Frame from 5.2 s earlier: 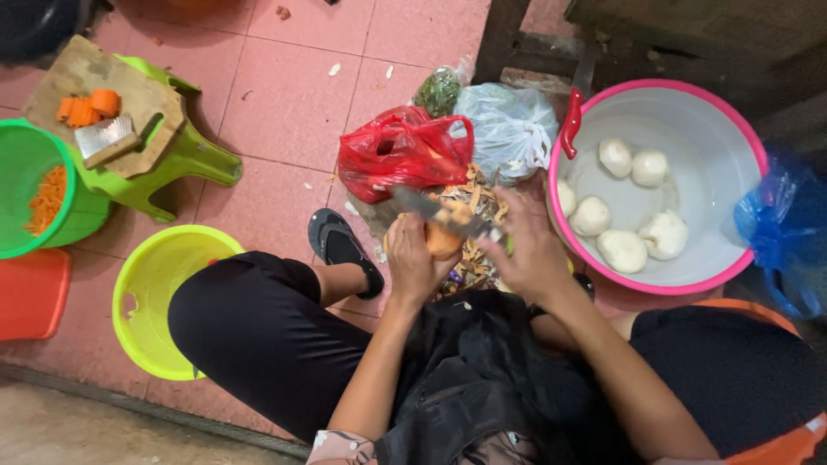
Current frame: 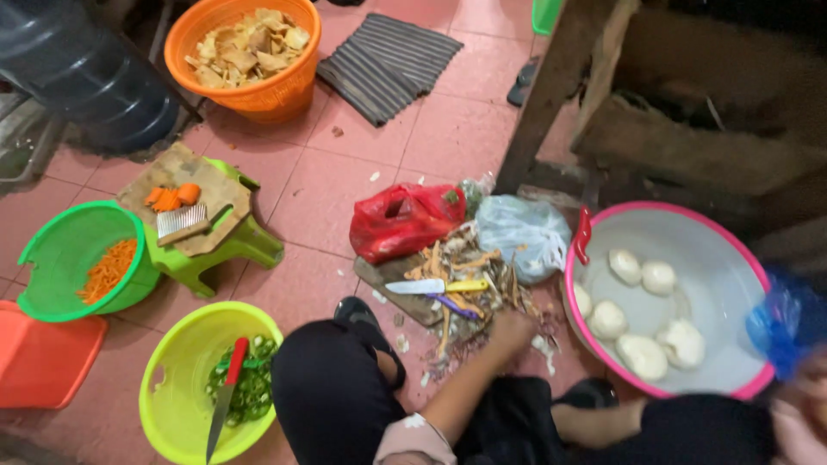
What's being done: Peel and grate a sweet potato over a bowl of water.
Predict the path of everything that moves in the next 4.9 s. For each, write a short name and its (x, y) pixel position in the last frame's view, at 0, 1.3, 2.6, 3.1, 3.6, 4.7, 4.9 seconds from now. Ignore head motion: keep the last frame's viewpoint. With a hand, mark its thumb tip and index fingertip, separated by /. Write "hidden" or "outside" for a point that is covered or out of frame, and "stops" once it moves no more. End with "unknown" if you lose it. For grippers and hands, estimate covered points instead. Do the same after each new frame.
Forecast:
left hand: (532, 325)/(525, 331) outside outside (682, 445)/(658, 423) (653, 463)/(642, 457) outside outside

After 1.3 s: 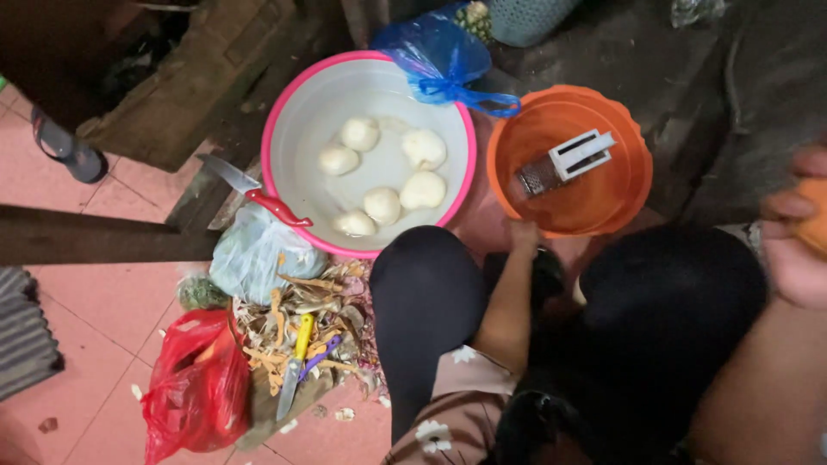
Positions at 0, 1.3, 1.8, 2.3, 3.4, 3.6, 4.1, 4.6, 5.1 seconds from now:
peeled orange sweet potato: hidden outside (710, 120) (754, 121) (542, 202) (532, 204) (529, 207) (524, 185) (503, 220)
metal box grater with white handle: (563, 163) (548, 144) (510, 192) (525, 204) (514, 216) (513, 227) (512, 216) (501, 241) (506, 215)
orange plastic bowl of water: (569, 161) (487, 134) stops
left hand: (531, 219)/(515, 218) (584, 129)/(589, 117) (490, 206)/(472, 212) (499, 231)/(495, 234) (505, 258)/(502, 248) (508, 278)/(511, 268) (521, 287)/(512, 269) (504, 283)/(502, 279) (507, 270)/(501, 263)

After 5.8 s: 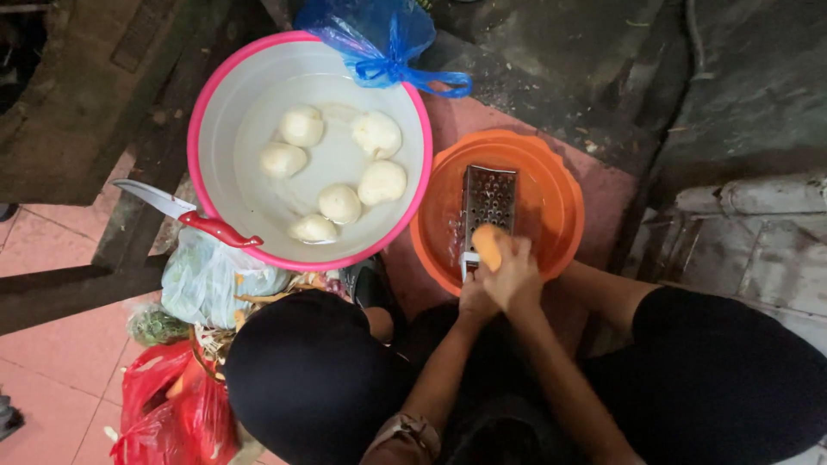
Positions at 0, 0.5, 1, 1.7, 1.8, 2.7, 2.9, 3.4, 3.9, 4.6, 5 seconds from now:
peeled orange sweet potato: (490, 247) (494, 237) (494, 184) (500, 239) (497, 268) (485, 195) (488, 190) (490, 233) (490, 239) (489, 230) (485, 197)
metal box grater with white handle: (488, 217) (482, 203) (474, 217) (480, 229) (486, 223) (479, 230) (476, 223) (486, 215) (480, 212) stops
right hand: (482, 261)/(497, 232) (487, 253)/(501, 224) (488, 200)/(506, 178) (494, 251)/(511, 222) (492, 282)/(507, 251) (479, 212)/(492, 184) (483, 211)/(500, 184) (482, 250)/(498, 228) (480, 261)/(503, 228) (481, 247)/(494, 223) (480, 218)/(497, 191)

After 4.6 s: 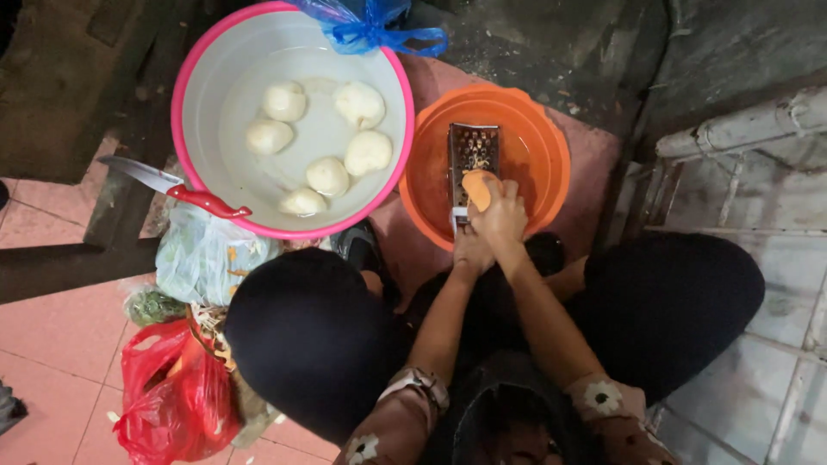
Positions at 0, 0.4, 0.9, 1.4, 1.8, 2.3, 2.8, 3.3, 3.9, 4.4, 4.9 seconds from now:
peeled orange sweet potato: (479, 190) (474, 156) (472, 210) (474, 235) (472, 181) (473, 151) (459, 155) (480, 200) (468, 206) (463, 242) (468, 251)
metal box grater with white handle: (473, 174) (471, 175) (472, 188) (471, 196) (466, 199) (468, 204) (464, 202) (468, 204) (463, 208) stops
left hand: (495, 244)/(486, 238) (501, 248)/(488, 233) (489, 251)/(476, 241) (468, 241)/(481, 237) (483, 253)/(480, 254) (482, 255)/(481, 260) (495, 263)/(483, 257) (489, 272)/(481, 272) (481, 265)/(478, 266) (477, 259)/(473, 257) (466, 250)/(481, 240)
right hand: (472, 207)/(485, 182) (470, 177)/(485, 150) (466, 224)/(482, 199) (468, 249)/(480, 220) (463, 196)/(484, 171) (468, 168)/(483, 149) (454, 172)/(471, 148) (473, 214)/(488, 190) (462, 222)/(476, 195) (455, 260)/(469, 238) (462, 254)/(479, 229)

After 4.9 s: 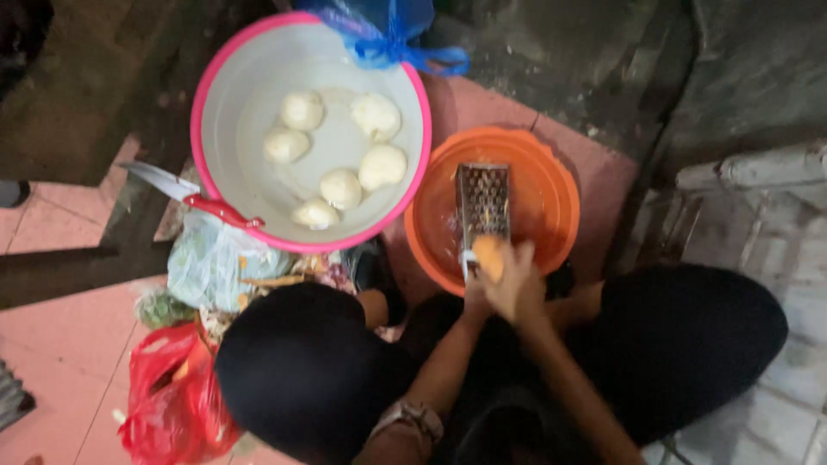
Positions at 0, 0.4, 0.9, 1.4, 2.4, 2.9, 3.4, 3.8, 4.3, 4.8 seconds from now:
peeled orange sweet potato: (488, 257) (479, 162) (492, 232) (490, 217) (491, 203) (495, 151) (512, 190) (589, 271) (652, 332) (591, 226)
metal box grater with white handle: (483, 216) (482, 211) (492, 207) (492, 192) (485, 187) (480, 200) (484, 221) (506, 221) (510, 251) (536, 227)
left hand: (481, 254)/(497, 244) (501, 265)/(497, 262) (501, 275)/(496, 274) (502, 261)/(496, 252) (504, 251)/(494, 242) (499, 263)/(496, 258) (509, 277)/(503, 273) (530, 278)/(523, 272) (525, 256)/(509, 246) (557, 263)/(525, 257)
right hand: (482, 260)/(500, 235) (476, 179)/(493, 158) (480, 250)/(496, 228) (480, 227)/(496, 204) (484, 218)/(500, 196) (489, 178)/(504, 157) (552, 183)/(522, 190) (623, 287)/(574, 243) (708, 369)/(626, 279) (580, 241)/(603, 216)

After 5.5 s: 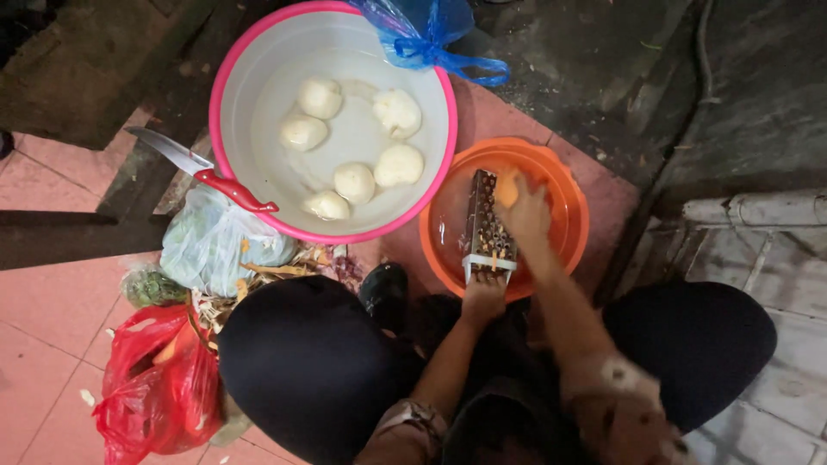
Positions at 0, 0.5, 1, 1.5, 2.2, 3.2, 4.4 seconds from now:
peeled orange sweet potato: (508, 190) (499, 205) (488, 224) (494, 247) (481, 192) (483, 237) (487, 246)
metal box grater with white handle: (490, 227) (486, 226) (488, 228) (487, 226) (470, 244) (483, 241) (488, 237)
left hand: (499, 280)/(495, 281) (493, 287)/(490, 276) (494, 301)/(485, 296) (492, 297)/(488, 288) (479, 298)/(475, 295) (492, 316)/(490, 301) (505, 301)/(497, 289)
right hand: (500, 203)/(518, 177) (490, 230)/(507, 199) (479, 240)/(499, 212) (483, 263)/(502, 235) (472, 204)/(492, 185) (477, 256)/(495, 229) (480, 265)/(500, 243)

